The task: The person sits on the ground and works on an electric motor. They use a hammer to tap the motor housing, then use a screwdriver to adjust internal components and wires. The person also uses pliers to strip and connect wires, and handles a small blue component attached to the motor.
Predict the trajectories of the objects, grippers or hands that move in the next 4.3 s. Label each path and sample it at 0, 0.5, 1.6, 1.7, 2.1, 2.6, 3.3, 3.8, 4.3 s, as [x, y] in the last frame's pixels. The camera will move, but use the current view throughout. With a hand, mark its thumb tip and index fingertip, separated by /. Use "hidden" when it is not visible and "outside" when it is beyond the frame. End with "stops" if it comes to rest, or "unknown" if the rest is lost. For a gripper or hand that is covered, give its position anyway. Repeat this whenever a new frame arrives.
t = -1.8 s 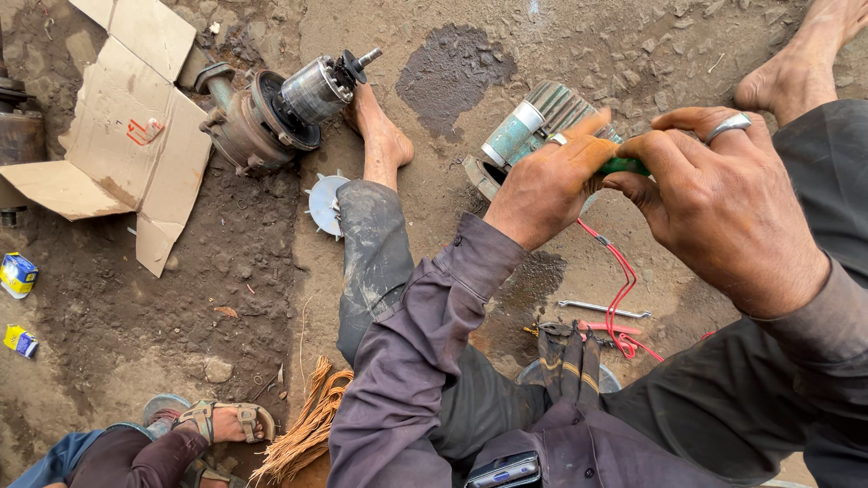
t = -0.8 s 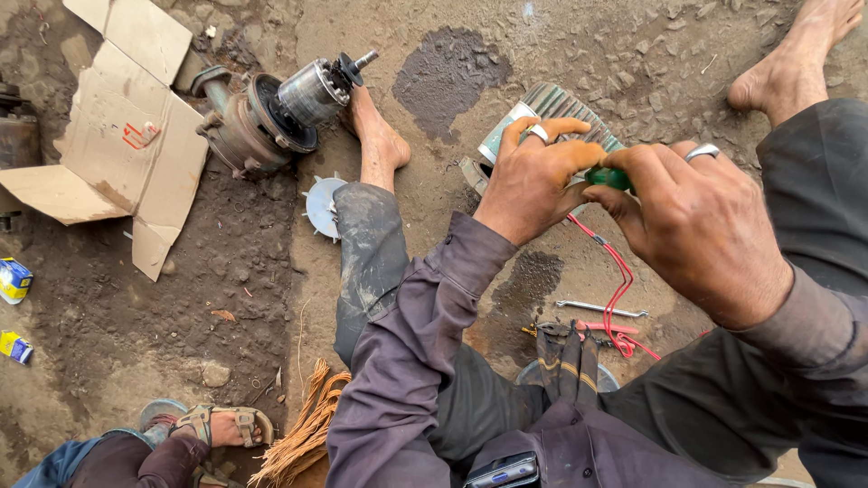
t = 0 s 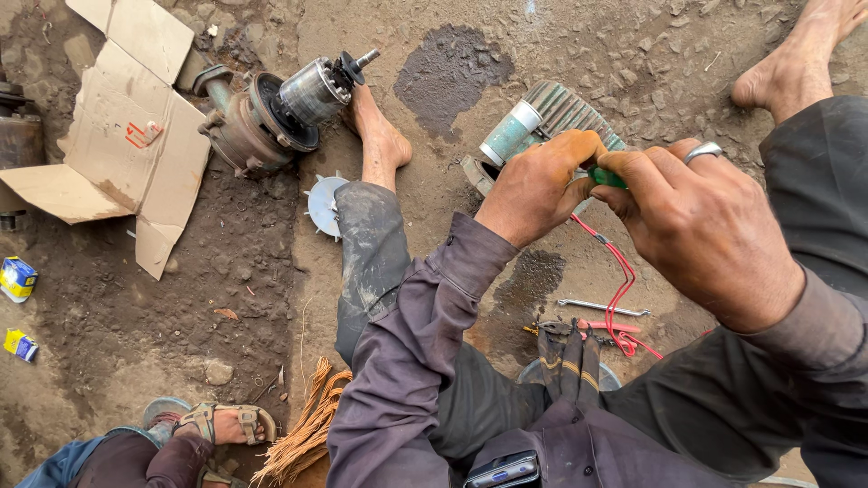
green-handled screwdriver: [599, 176] [596, 178] [596, 172] [611, 174] [594, 162] [598, 156] [590, 165] [598, 152] [598, 155]
left hand: [597, 184]/[594, 159] [596, 187]/[606, 156] [604, 191]/[607, 159] [594, 186]/[603, 158] [591, 173]/[598, 149] [599, 172]/[599, 140] [592, 178]/[588, 148] [600, 168]/[599, 145] [601, 169]/[599, 150]
right hand: [601, 198]/[614, 167] [614, 201]/[608, 166] [629, 205]/[621, 175] [617, 201]/[631, 170] [620, 205]/[603, 162] [606, 182]/[619, 160] [602, 193]/[602, 144] [619, 166]/[609, 123] [623, 172]/[610, 128]

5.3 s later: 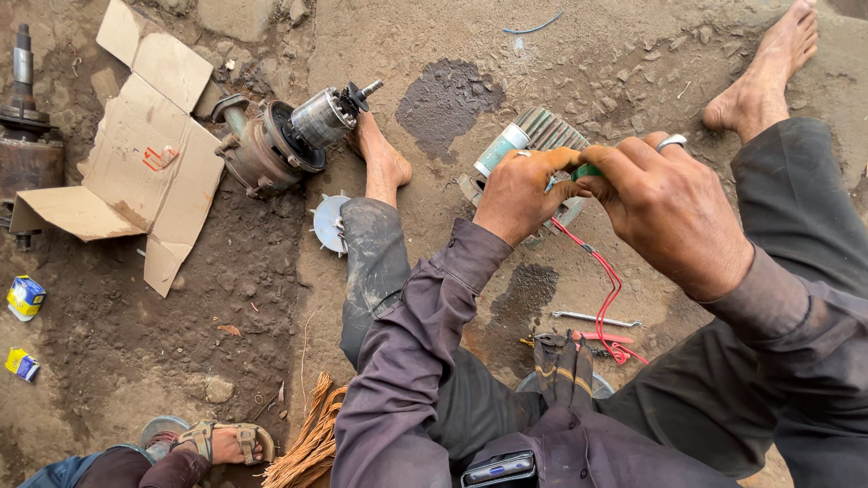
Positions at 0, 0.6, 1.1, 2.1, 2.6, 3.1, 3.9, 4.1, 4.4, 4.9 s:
right hand: [591, 185]/[591, 157] [581, 193]/[595, 164] [589, 196]/[605, 163] [618, 195]/[599, 172] [612, 198]/[594, 176] [596, 200]/[597, 173] [609, 211]/[587, 193] [588, 204]/[601, 171] [581, 201]/[602, 174] [585, 200]/[594, 166]

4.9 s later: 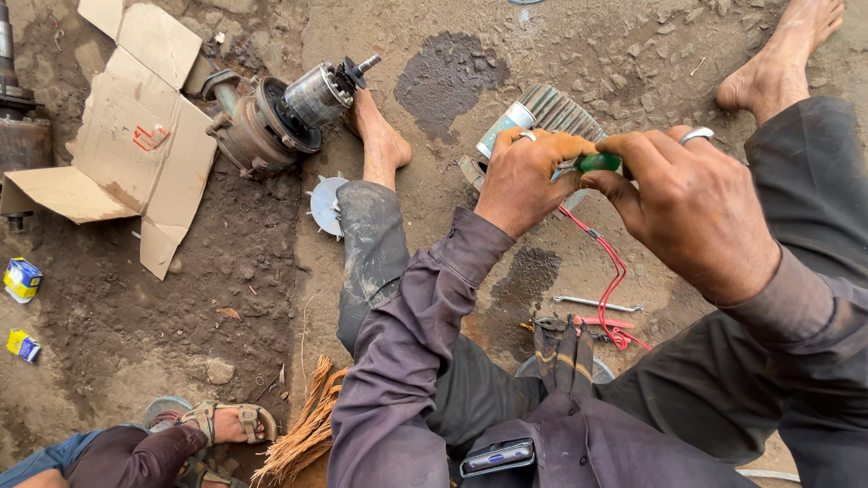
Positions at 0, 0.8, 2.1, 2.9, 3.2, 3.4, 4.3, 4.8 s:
left hand: [588, 178]/[589, 151] [595, 176]/[593, 147] [600, 180]/[596, 150] [599, 181]/[604, 153] [601, 181]/[604, 152] [603, 186]/[602, 151] [607, 186]/[602, 154] [592, 182]/[588, 153]
right hand: [593, 184]/[604, 148] [612, 190]/[601, 141] [611, 184]/[612, 141] [603, 191]/[605, 148] [608, 193]/[604, 148] [605, 189]/[598, 155] [619, 188]/[600, 166] [597, 188]/[595, 145]

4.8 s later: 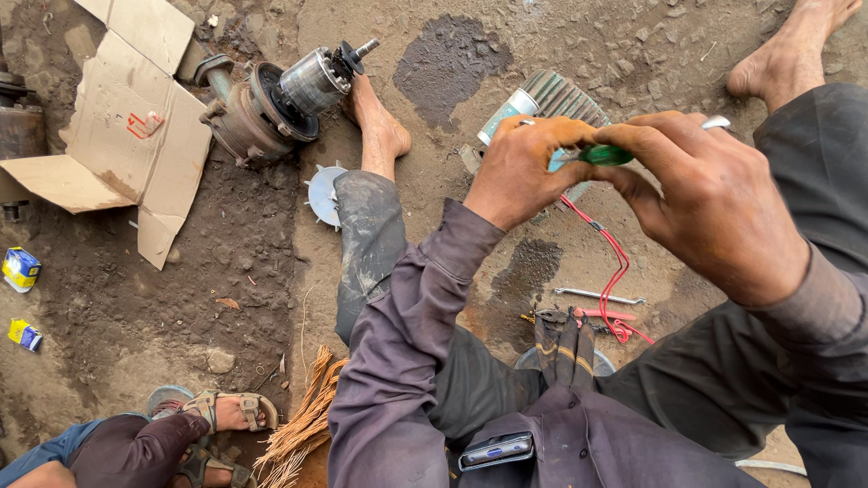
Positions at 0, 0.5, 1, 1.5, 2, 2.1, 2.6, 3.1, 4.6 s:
green-handled screwdriver: [597, 155] [564, 155] [563, 153] [564, 152] [541, 174] [542, 178] [543, 171] [551, 167] [560, 168]
left hand: [597, 172]/[594, 141] [562, 170]/[569, 144] [565, 167]/[568, 141] [563, 168]/[569, 141] [549, 186]/[560, 154] [556, 187]/[559, 158] [555, 181]/[560, 154] [564, 179]/[560, 149] [570, 184]/[570, 143]
right hand: [604, 178]/[603, 133] [569, 174]/[577, 138] [564, 171]/[571, 134] [565, 170]/[572, 134] [553, 200]/[545, 165] [559, 204]/[541, 167] [576, 197]/[545, 158] [570, 193]/[552, 155] [574, 186]/[559, 154]

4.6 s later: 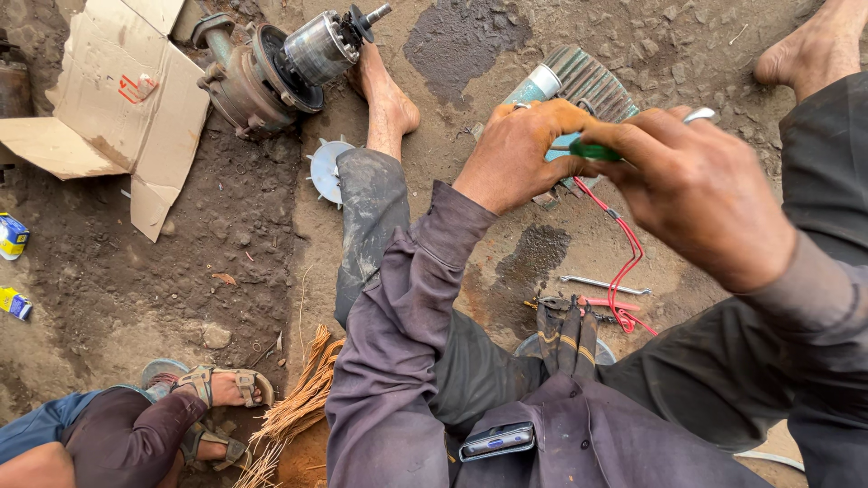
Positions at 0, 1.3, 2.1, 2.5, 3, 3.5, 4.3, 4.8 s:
green-handled screwdriver: [586, 149] outside [749, 221] [759, 217] [739, 225] [672, 250] [602, 276] [602, 276]
left hand: [592, 167]/[595, 123] [519, 148]/[522, 136] [527, 151]/[517, 135] [529, 145]/[521, 137] [529, 146]/[519, 138] [528, 140]/[519, 137] [537, 143]/[520, 149] [542, 139]/[525, 151]
right hand: [602, 169]/[591, 132] [715, 170]/[731, 177] [652, 186]/[674, 185] [652, 184]/[675, 185] [647, 188]/[669, 189] [625, 204]/[644, 203] [602, 236]/[600, 230] [647, 134]/[645, 128]

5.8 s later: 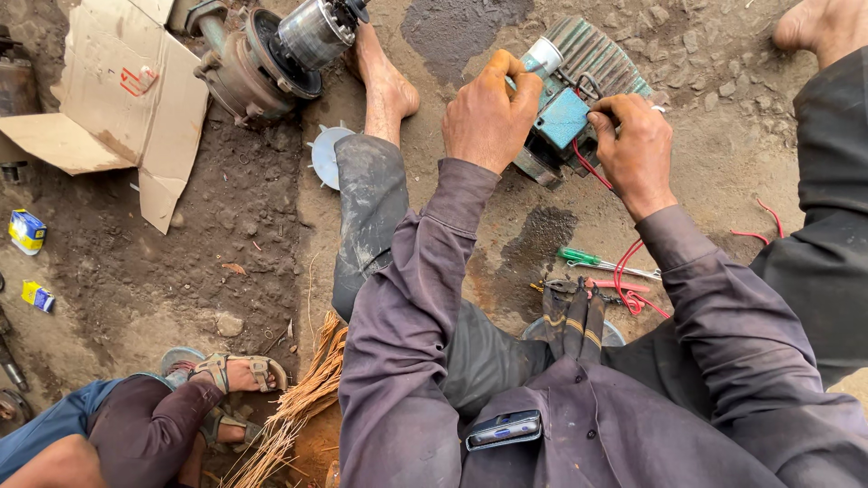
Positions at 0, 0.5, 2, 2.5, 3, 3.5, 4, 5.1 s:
small thin metal screw: [593, 114] [591, 115] [606, 121] [628, 116] [653, 110] [608, 120] [609, 126] [569, 111]
left hand: [529, 72]/[518, 81] [531, 68]/[518, 97] [552, 79]/[536, 87] [530, 69]/[517, 80] [639, 155]/[628, 135] [526, 84]/[512, 93] [551, 82]/[539, 92] [558, 121]/[546, 132]
right hand: [592, 114]/[599, 112] [595, 115]/[599, 107] [587, 114]/[599, 112] [526, 169]/[536, 159] [627, 95]/[639, 92] [590, 116]/[597, 111] stops

